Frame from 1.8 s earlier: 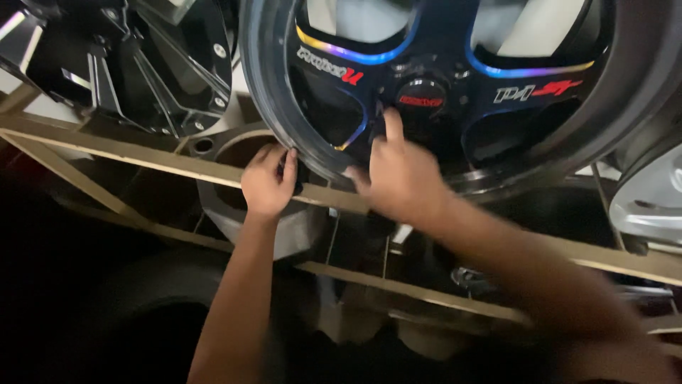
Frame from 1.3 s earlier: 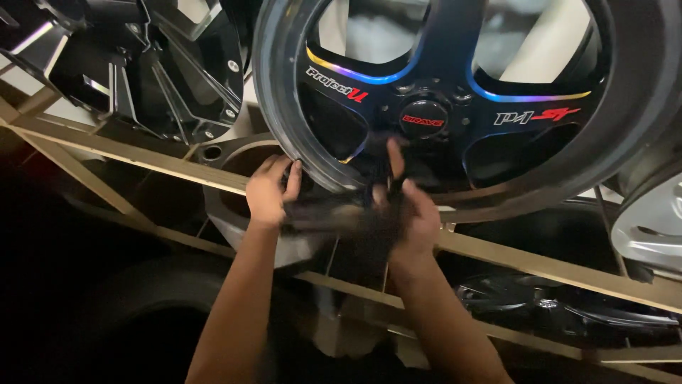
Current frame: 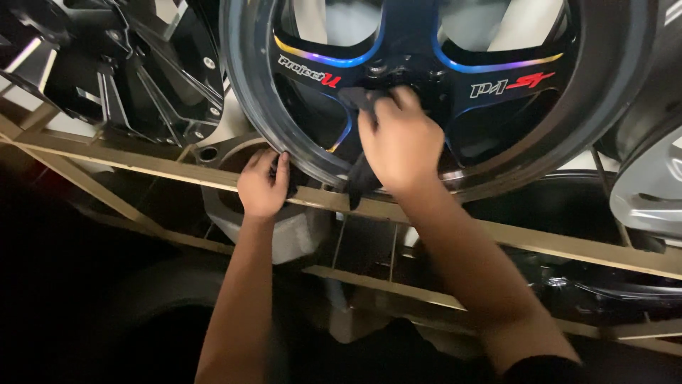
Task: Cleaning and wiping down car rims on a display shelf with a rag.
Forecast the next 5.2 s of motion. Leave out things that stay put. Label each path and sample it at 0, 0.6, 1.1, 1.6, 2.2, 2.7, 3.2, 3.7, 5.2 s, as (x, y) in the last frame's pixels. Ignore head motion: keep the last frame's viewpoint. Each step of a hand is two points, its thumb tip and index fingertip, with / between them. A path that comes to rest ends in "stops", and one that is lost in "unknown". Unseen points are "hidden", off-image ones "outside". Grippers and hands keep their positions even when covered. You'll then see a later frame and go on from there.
dark wiping rag: (364, 139) (370, 152) (500, 199) (446, 211) (450, 199) (430, 82) (381, 190) (398, 175) (407, 180)
small dark cloth: (292, 177) (286, 170) (286, 178) (293, 174) (284, 171) (284, 171) (283, 163) (280, 168) (276, 167)
left hand: (286, 155)/(281, 151) (282, 149)/(277, 144) (283, 153)/(276, 149) (287, 149)/(281, 143) (279, 145)/(271, 140) (278, 144)/(273, 140) (276, 143)/(271, 138) (273, 145)/(266, 138) (272, 144)/(266, 136)
right hand: (364, 117)/(375, 109) (378, 146)/(382, 139) (508, 175)/(520, 167) (468, 179)/(470, 173) (462, 191)/(468, 191) (417, 97)/(420, 67) (361, 124)/(363, 116) (424, 145)/(424, 136) (407, 173)/(412, 159)

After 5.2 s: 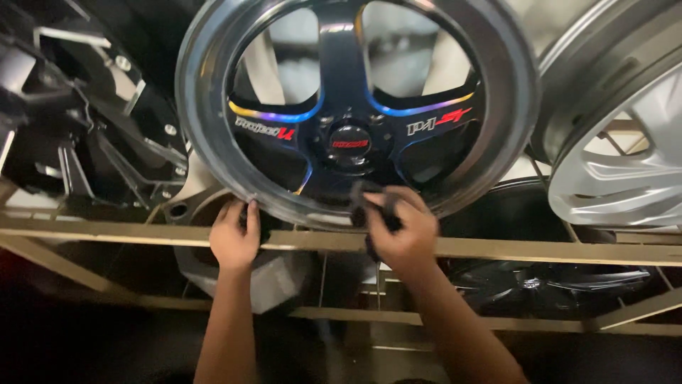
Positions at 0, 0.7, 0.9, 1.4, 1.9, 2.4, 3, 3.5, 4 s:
dark wiping rag: (375, 213) (500, 234) (499, 217) (468, 209) (199, 119) (218, 216) (307, 242) (365, 219) (405, 208)
small dark cloth: (261, 224) (258, 230) (260, 229) (259, 228) hidden hidden (247, 224) (243, 229) (240, 232)
left hand: (253, 204)/(247, 198) (249, 202)/(240, 197) (255, 202)/(245, 203) (251, 204)/(247, 203) (237, 201)/(237, 200) (220, 220)/(221, 199) (218, 209)/(220, 198) (222, 209)/(220, 204) (214, 210)/(214, 203)
right hand: (374, 207)/(374, 194) (516, 215)/(517, 205) (526, 198)/(530, 189) (468, 201)/(474, 199) (184, 52)/(179, 25) (200, 159)/(201, 158) (313, 215)/(315, 212) (396, 210)/(395, 203) (431, 200)/(438, 185)

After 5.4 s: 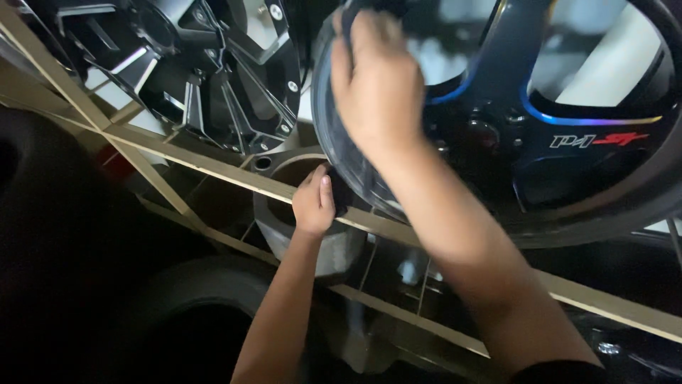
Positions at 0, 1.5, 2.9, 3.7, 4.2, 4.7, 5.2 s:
dark wiping rag: (357, 21) (681, 380) (642, 131) (505, 219) (521, 232) (538, 247) (538, 268)
small dark cloth: (339, 197) (346, 215) (293, 235) (288, 217) (303, 213) (311, 196) (340, 201)
left hand: (325, 175)/(327, 163) (344, 190)/(339, 177) (281, 204)/(282, 196) (273, 189)/(271, 185) (293, 183)/(289, 178) (297, 167)/(301, 166) (335, 173)/(332, 177)
right hand: (340, 41)/(349, 31) (660, 365)/(664, 361) (624, 103)/(580, 99) (522, 224)/(504, 229) (496, 222)/(465, 220) (555, 231)/(538, 224) (555, 258)/(543, 240)

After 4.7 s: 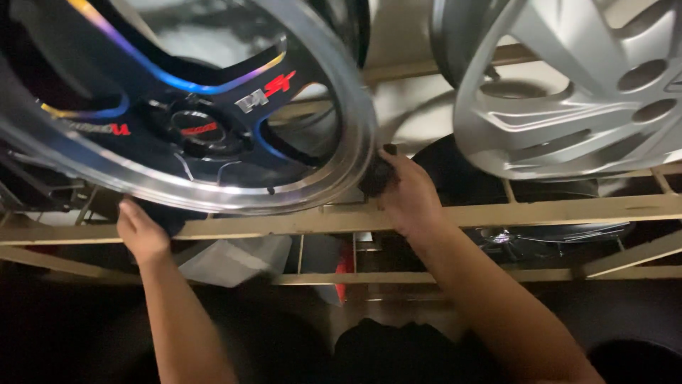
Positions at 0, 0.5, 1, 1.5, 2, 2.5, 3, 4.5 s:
dark wiping rag: (377, 174) (390, 191) (364, 264) (317, 369) (369, 326) (389, 324) (367, 320) hidden
small dark cloth: (166, 217) (201, 207) (228, 187) (308, 267) (340, 311) (338, 353) hidden hidden
left hand: (121, 201)/(140, 191) (172, 185)/(181, 186) (201, 165)/(205, 158) (298, 265)/(304, 247) (352, 324)/(353, 308) (349, 351)/(354, 335) (354, 331)/(356, 318) (178, 169)/(177, 162)
right hand: (385, 150)/(369, 150) (398, 176)/(386, 161) (348, 290)/(347, 259) outside/(300, 379) (376, 331)/(372, 311) (390, 321)/(379, 307) (389, 309)/(371, 299) (262, 146)/(266, 128)

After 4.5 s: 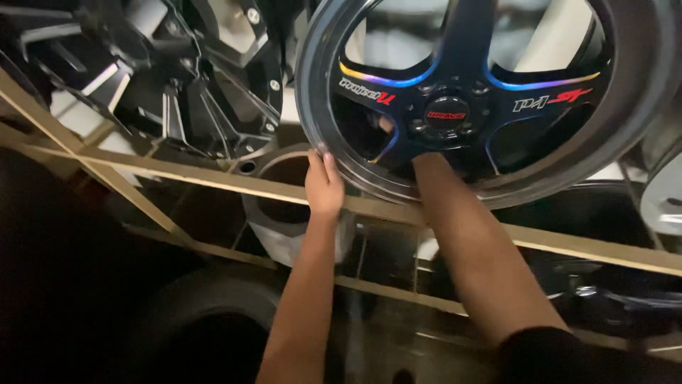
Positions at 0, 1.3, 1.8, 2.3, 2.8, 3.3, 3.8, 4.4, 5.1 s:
dark wiping rag: hidden (425, 188) (546, 179) (481, 154) (496, 135) (538, 325) outside (622, 347) (638, 354)
left hand: (332, 159)/(326, 155) (326, 151)/(322, 148) (313, 147)/(311, 143) (323, 139)/(321, 139) (314, 138)/(313, 141) (302, 143)/(297, 137) unknown
right hand: (383, 167)/(386, 155) (436, 206)/(425, 189) (501, 202)/(503, 189) (487, 122)/(487, 108) (490, 162)/(489, 157) (542, 345)/(561, 331) outside (589, 339)/(593, 318) (596, 340)/(598, 320)

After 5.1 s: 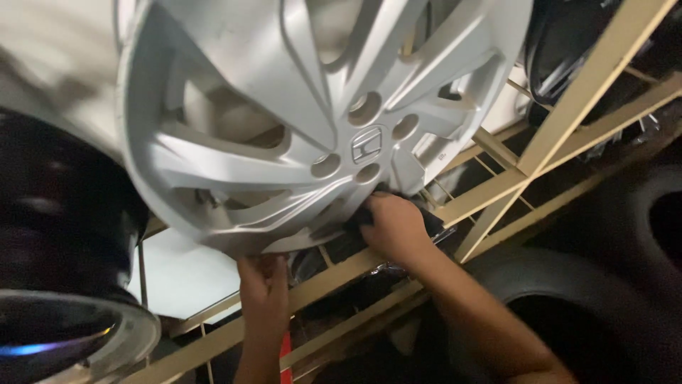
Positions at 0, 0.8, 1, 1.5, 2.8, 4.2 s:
dark wiping rag: (394, 211) (385, 206) (468, 205) (450, 149) (440, 151) (415, 110)
left hand: (277, 259)/(257, 242) (283, 251)/(260, 231) (282, 250)/(258, 230) (283, 258)/(253, 235) (281, 254)/(251, 233) (271, 216)/(249, 201)
right hand: (367, 227)/(361, 210) (389, 220)/(393, 200) (472, 198)/(479, 189) (437, 179)/(432, 164) (442, 166)/(433, 151) (428, 139)/(421, 112)

